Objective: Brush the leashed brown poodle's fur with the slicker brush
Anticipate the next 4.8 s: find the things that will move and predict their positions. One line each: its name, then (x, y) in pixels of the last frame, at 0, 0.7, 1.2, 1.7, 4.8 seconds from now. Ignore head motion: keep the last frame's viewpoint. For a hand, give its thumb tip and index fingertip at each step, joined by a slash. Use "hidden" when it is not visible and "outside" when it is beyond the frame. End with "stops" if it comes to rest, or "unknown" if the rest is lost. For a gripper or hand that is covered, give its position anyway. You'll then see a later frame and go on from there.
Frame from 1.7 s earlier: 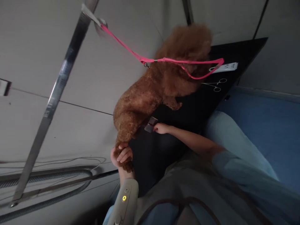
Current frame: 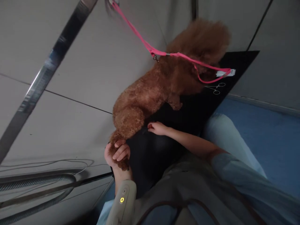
slicker brush with orange handle: (148, 128) (144, 124) (148, 119) (139, 118) (167, 152)
brown poodle: (157, 86) (161, 84) (163, 84) (168, 85) hidden
left hand: (109, 146)/(113, 146) (107, 143)/(109, 144) (109, 144)/(106, 142) (110, 149)/(100, 147) unknown
right hand: (148, 126)/(147, 125) (149, 117)/(151, 119) (156, 115)/(153, 118) (157, 112)/(155, 115) (165, 152)/(169, 149)

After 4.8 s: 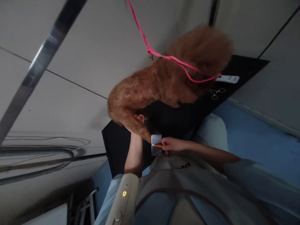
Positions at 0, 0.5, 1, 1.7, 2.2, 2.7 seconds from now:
slicker brush with orange handle: (157, 145) (150, 129) (166, 139) (157, 145) (156, 127) (166, 146)
right hand: (156, 145)/(160, 143) (161, 139)/(166, 137) (165, 138)/(168, 134) (153, 142)/(160, 140) (157, 138)/(163, 138) (164, 151)/(167, 154)

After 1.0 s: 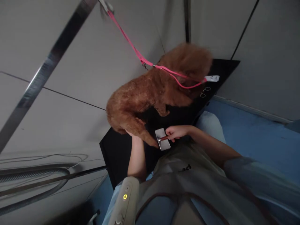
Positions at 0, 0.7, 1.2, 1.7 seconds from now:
slicker brush with orange handle: (163, 139) (155, 147) (152, 130) (164, 146)
left hand: (125, 122)/(132, 118) (132, 119)/(140, 117) unknown
right hand: (161, 138)/(164, 134) (151, 144)/(157, 141) (154, 140)/(160, 139) (163, 152)/(166, 154)

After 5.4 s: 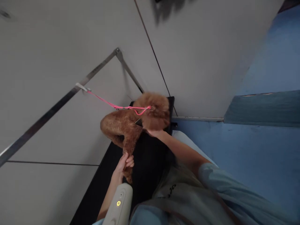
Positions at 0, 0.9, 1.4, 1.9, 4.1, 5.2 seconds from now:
slicker brush with orange handle: (140, 124) (144, 113) (141, 120) (138, 128) (146, 124) (115, 121)
brown poodle: (129, 123) hidden hidden (131, 123) hidden (116, 130)
right hand: (143, 131)/(143, 135) (141, 121)/(141, 120) unknown

